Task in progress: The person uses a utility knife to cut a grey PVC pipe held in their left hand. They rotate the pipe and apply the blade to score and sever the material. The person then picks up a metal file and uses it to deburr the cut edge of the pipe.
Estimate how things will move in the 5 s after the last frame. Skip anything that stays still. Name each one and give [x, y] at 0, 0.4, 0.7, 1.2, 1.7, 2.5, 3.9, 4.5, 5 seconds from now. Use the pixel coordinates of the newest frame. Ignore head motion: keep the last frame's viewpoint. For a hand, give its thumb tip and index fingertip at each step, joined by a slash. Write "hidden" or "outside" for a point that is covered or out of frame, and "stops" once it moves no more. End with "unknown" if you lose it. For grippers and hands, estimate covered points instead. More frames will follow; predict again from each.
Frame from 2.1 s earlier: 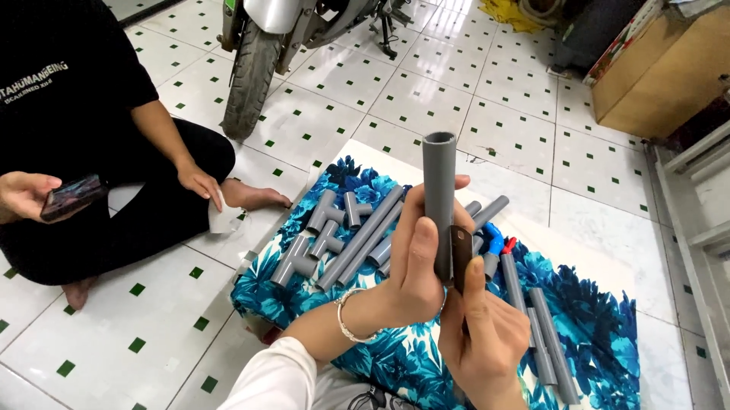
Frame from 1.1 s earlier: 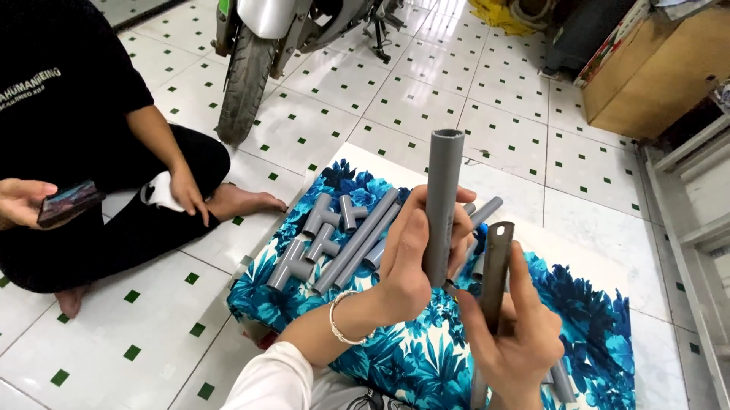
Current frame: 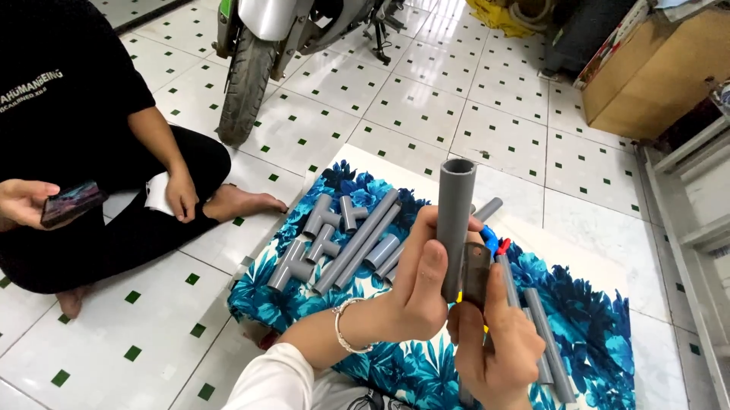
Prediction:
left hand: [438, 245]/[474, 223] [440, 246]/[471, 228] [441, 246]/[472, 230] [443, 245]/[471, 229] [433, 242]/[466, 226] [427, 242]/[460, 229] [431, 235]/[471, 230] [441, 237]/[474, 229] [445, 245]/[477, 238]

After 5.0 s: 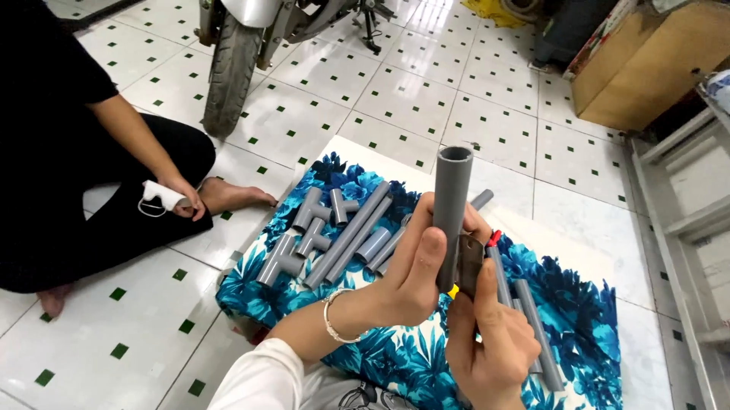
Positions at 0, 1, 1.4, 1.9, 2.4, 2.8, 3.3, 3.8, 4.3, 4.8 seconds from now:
grey PVC pipe: [449, 216] [433, 211] [440, 215] [431, 211] [435, 217] [432, 216] [424, 210] [437, 216] [435, 214] [441, 215]
knife with dark metal blade: [468, 286] [454, 284] [460, 285] [455, 284] [458, 285] [455, 284] [450, 285] [458, 283] [473, 291] [462, 286]
left hand: [438, 233]/[471, 226] [423, 224]/[455, 222] [430, 231]/[460, 226] [423, 226]/[455, 224] [423, 232]/[454, 227] [418, 230]/[452, 228] [413, 225]/[446, 221] [420, 228]/[456, 227] [415, 223]/[461, 219] [426, 228]/[471, 222]
right hand: [460, 294]/[483, 261] [450, 293]/[467, 259] [452, 293]/[473, 260] [453, 293]/[469, 259] [451, 293]/[470, 261] [451, 292]/[468, 259] [450, 293]/[464, 260] [451, 291]/[469, 259] [460, 301]/[487, 264] [452, 297]/[476, 263]

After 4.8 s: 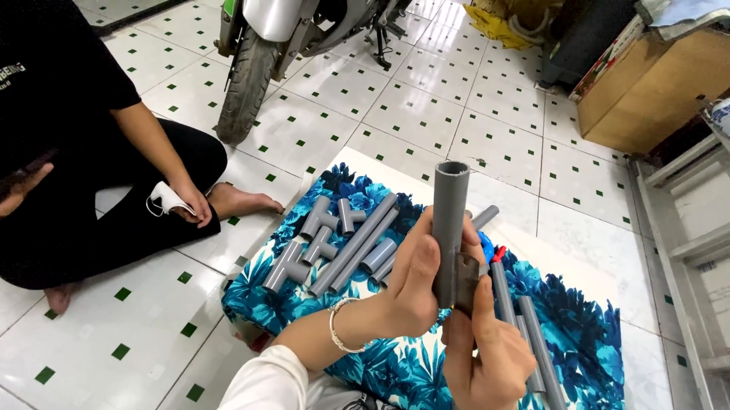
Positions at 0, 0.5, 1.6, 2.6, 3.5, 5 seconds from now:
left hand: [434, 243]/[476, 239] [436, 243]/[472, 240] [429, 245]/[463, 238] [431, 255]/[465, 249] [439, 264]/[472, 249] [431, 256]/[464, 247]

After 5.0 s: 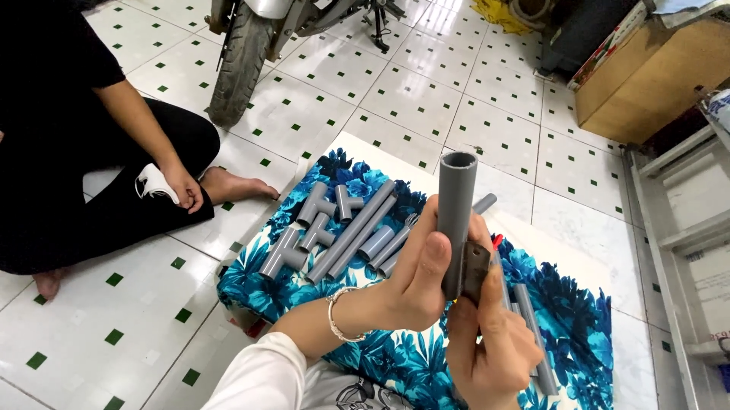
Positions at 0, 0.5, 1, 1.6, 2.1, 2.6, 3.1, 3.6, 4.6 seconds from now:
knife with dark metal blade: [471, 292] [481, 299] [476, 297] [477, 296] [474, 304] [464, 300] [471, 298] [473, 309] [471, 312]
left hand: [444, 241]/[475, 233] [440, 230]/[493, 236] [446, 242]/[481, 228] [449, 246]/[480, 234] [435, 238]/[477, 232] [434, 241]/[475, 232] [476, 262]/[480, 241] [440, 248]/[478, 236] [444, 252]/[480, 236]
right hand: [461, 297]/[489, 267] [471, 303]/[502, 268] [461, 305]/[497, 272] [466, 302]/[493, 272] [459, 309]/[493, 277] [455, 309]/[480, 278] [461, 305]/[483, 275] [463, 316]/[508, 276] [460, 318]/[491, 282]

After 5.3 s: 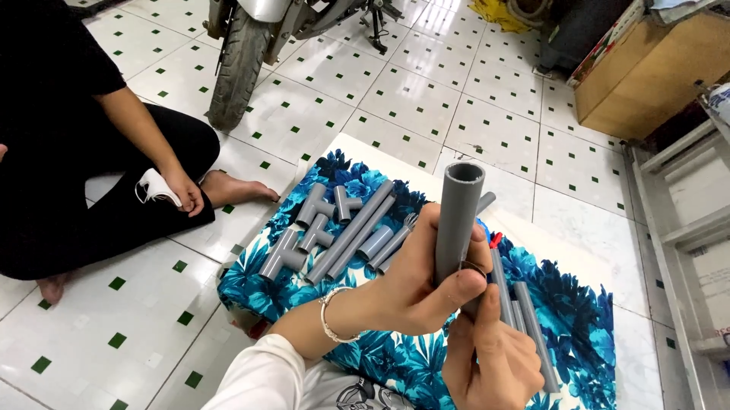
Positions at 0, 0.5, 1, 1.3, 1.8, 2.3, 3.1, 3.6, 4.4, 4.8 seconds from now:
grey PVC pipe: [455, 228] [446, 231] [438, 226] [443, 228] [444, 222] [437, 222] [438, 224] [437, 229] stops
knife with dark metal blade: [471, 306] [465, 305] [461, 303] [464, 302] [465, 302] [459, 300] stops
left hand: [477, 280]/[474, 237] [434, 270]/[464, 233] [424, 262]/[461, 232] [428, 262]/[467, 230] [431, 259]/[464, 234] [426, 258]/[458, 229] [429, 260]/[460, 227] [430, 268]/[461, 234] stops

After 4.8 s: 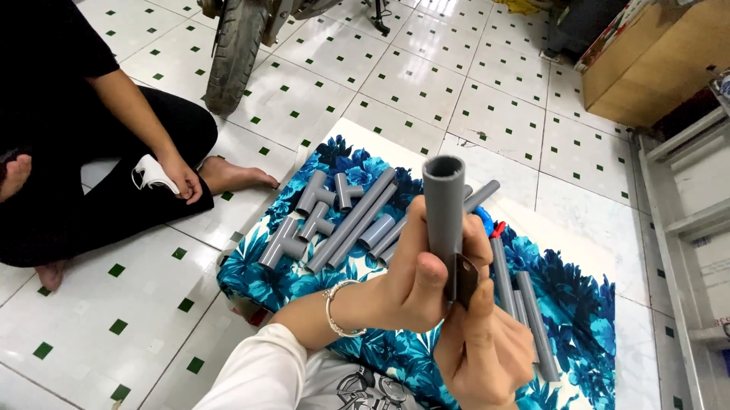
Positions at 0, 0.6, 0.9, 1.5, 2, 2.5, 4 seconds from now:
grey PVC pipe: [445, 224] [440, 223] [444, 226] [443, 222] [438, 209] [444, 217] [449, 217]
knife with dark metal blade: [463, 297] [461, 293] [463, 293] [463, 288] [456, 285] [461, 282] [464, 286]
left hand: [437, 267]/[469, 227] [432, 265]/[464, 224] [437, 268]/[467, 219] [432, 263]/[466, 223] [428, 253]/[462, 219] [434, 257]/[468, 218] [439, 261]/[474, 222]
right hand: [457, 299]/[480, 273] [456, 295]/[477, 269] [458, 292]/[482, 267] [456, 288]/[477, 263] [449, 285]/[473, 259] [457, 285]/[478, 257] [461, 290]/[480, 262]

